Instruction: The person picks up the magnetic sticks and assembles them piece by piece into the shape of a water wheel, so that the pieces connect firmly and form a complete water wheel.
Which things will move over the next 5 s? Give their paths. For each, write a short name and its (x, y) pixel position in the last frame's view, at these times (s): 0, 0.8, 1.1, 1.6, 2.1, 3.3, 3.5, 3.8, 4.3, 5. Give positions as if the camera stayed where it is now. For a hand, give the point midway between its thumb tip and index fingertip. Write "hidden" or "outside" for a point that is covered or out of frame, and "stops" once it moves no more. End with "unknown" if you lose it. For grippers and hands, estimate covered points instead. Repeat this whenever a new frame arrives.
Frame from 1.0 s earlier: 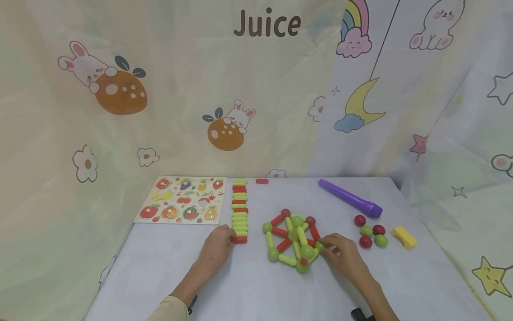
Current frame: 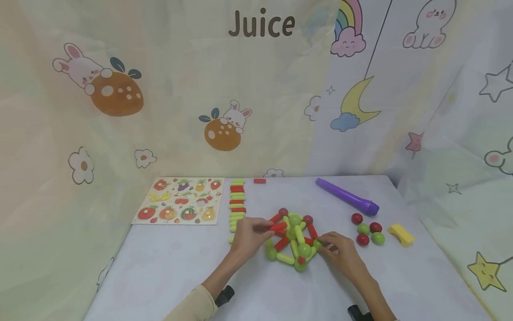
red magnetic stick: (260, 181) (260, 181) (261, 180) (262, 181) (265, 185) (271, 248) stops
red magnetic ball: (362, 240) (362, 240) (362, 240) (362, 240) (362, 240) (362, 240) (362, 240) (364, 239) (363, 240) (336, 226)
left hand: (277, 230) (272, 218) (258, 182) (260, 181) (264, 189) (276, 251) (277, 243) (279, 237) (281, 239) (270, 247)
right hand: (321, 247) (322, 247) (321, 248) (320, 249) (321, 248) (322, 248) (332, 242) (363, 240) (365, 243) (338, 230)

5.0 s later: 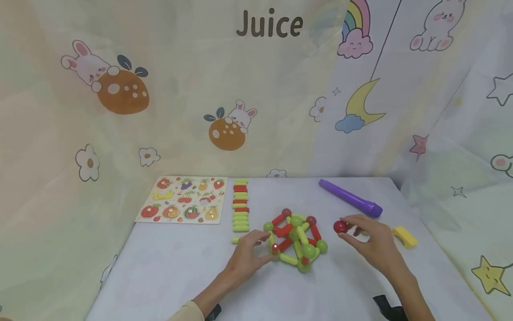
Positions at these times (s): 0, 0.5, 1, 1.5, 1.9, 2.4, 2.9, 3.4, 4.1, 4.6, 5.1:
red magnetic stick: (284, 231) hidden hidden hidden hidden hidden (294, 232) (294, 232) (302, 228) stops
red magnetic stick: (275, 249) (277, 250) (282, 254) (283, 253) (282, 252) (283, 253) (284, 254) (284, 253) (300, 251) stops
red magnetic ball: (341, 227) (277, 239) (283, 247) (285, 245) (284, 244) (285, 244) (286, 245) (286, 244) (303, 242) stops
green magnetic stick: (236, 240) (236, 240) (236, 240) (236, 240) (236, 240) (236, 240) (236, 240) (236, 240) (236, 240) (243, 239) (249, 238)
left hand: (275, 248) (275, 256) (283, 258) (283, 259) (283, 260) (283, 260) (282, 249) (282, 248) (285, 251) (256, 240) (248, 240)
right hand: (343, 232) (278, 245) (283, 252) (284, 251) (285, 250) (284, 248) (320, 257) (318, 255) (325, 244) stops

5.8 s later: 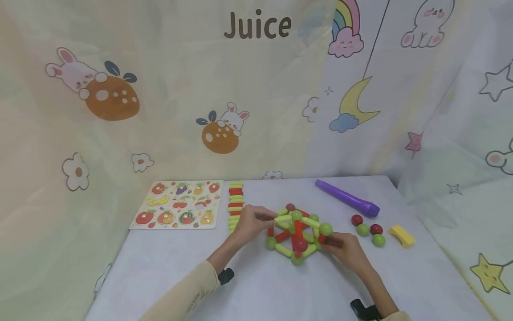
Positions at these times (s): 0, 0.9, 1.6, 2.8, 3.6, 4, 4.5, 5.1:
green magnetic stick: hidden (237, 233) (258, 235) (268, 235) stops
green magnetic ball: (378, 240) (378, 240) (378, 240) (378, 240) (378, 240) (379, 240) (360, 225) (271, 219)
left hand: (279, 221) (232, 234) (254, 237) (269, 231) (271, 234) (273, 235) (268, 240) (269, 247)
right hand: (323, 245) (323, 246) (323, 245) (323, 247) (344, 235) (378, 239) (362, 228) (272, 220)

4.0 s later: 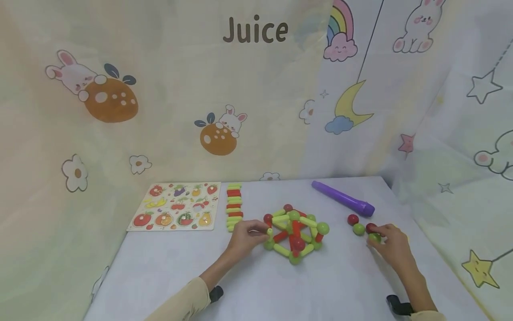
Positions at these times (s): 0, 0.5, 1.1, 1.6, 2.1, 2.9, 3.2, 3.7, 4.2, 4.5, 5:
red magnetic stick: (297, 229) (296, 229) (296, 232) hidden hidden (298, 229) (298, 229) (303, 226) (305, 224) (305, 223) (304, 219)
red magnetic ball: (299, 244) (299, 244) (299, 245) (298, 244) (299, 246) (300, 245) (300, 244) (313, 238) (317, 235) (318, 232) (317, 227)
green magnetic stick: (281, 218) (281, 218) (281, 215) (277, 215) (277, 216) (282, 221) (282, 221) (287, 224) stops
green magnetic stick: (269, 235) (270, 236) (268, 235) (269, 236) (269, 237) (270, 237) (270, 237) (279, 245) (283, 247) (284, 247) (287, 245)
green magnetic ball: (374, 238) (356, 224) (270, 218) (266, 224) (268, 226) (270, 227) (270, 226) (278, 235) (283, 237) (284, 237) (287, 236)
green magnetic stick: (232, 229) (232, 229) (232, 229) (232, 229) (232, 229) (232, 229) (232, 229) (232, 229) (235, 229) (238, 228) (242, 236)
left hand: (271, 235) (267, 239) (268, 247) (269, 248) (270, 247) (269, 247) (270, 246) (276, 255) (257, 240) (234, 230) (239, 237)
right hand: (373, 238) (358, 227) (270, 219) (266, 226) (268, 229) (333, 226) (327, 246) (321, 231) (320, 225) (319, 222) (315, 217)

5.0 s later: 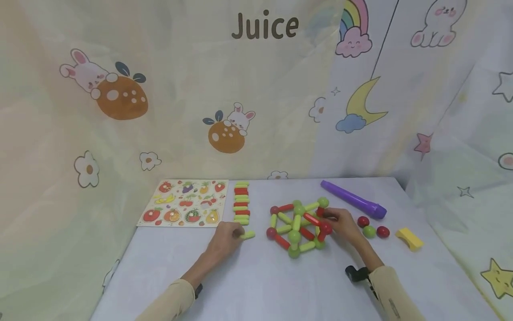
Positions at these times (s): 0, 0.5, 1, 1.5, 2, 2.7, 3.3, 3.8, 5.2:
red magnetic stick: (312, 219) (312, 219) (311, 219) (312, 219) (312, 219) (312, 219) (312, 218) (312, 218) (310, 207)
red magnetic ball: (325, 228) (326, 228) (326, 228) (325, 227) (325, 227) (325, 227) (325, 227) (326, 227) (323, 206)
green magnetic stick: (297, 223) (297, 223) (296, 223) (297, 223) (296, 223) (296, 223) (296, 223) (296, 222) (307, 219)
green magnetic ball: (294, 236) (295, 237) (295, 236) (294, 236) (295, 236) (295, 237) (294, 236) (295, 236) (317, 231)
green magnetic stick: (248, 235) (284, 214) (286, 213) (286, 213) (285, 213) (285, 213) (285, 213) (285, 213) (293, 219)
green magnetic stick: (241, 222) (241, 222) (241, 222) (242, 223) (242, 225) (270, 228) (274, 224) (274, 224) (288, 239)
left hand: (245, 236) (280, 217) (284, 216) (238, 224) (239, 226) (270, 226) (276, 223) (278, 223) (273, 237)

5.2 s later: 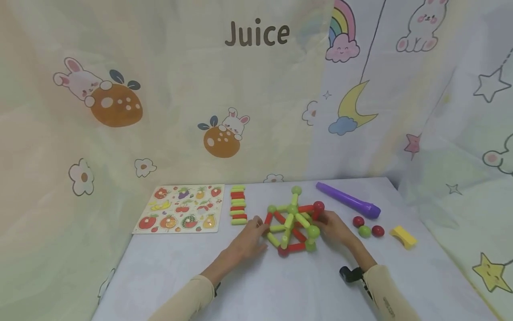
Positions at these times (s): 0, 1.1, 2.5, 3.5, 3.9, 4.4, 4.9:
red magnetic stick: (306, 209) (308, 208) (308, 209) (309, 223) (306, 225) stops
red magnetic ball: (318, 207) (319, 205) (319, 205) (322, 232) (316, 236) stops
green magnetic stick: (303, 220) (308, 222) (308, 221) (294, 226) (289, 226) stops
green magnetic ball: (313, 232) (322, 232) (321, 231) (291, 239) (282, 238) stops
green magnetic stick: (289, 221) (295, 225) (295, 226) (283, 218) stops
green magnetic stick: (285, 241) (294, 246) (294, 249) hidden hidden hidden hidden
green magnetic ball: (365, 232) (360, 223) (295, 240) (269, 222) (266, 217) stops
red magnetic ball: (358, 222) (347, 216) (340, 214) stops
green magnetic stick: (239, 222) (239, 222) (239, 222) (239, 222) (241, 221) (238, 223) (255, 229)
left hand: (270, 239) (276, 248) (275, 244) (275, 238) (247, 224) (236, 226) (252, 227)
right hand: (314, 220) (360, 227) (340, 207) (320, 247) (314, 252) stops

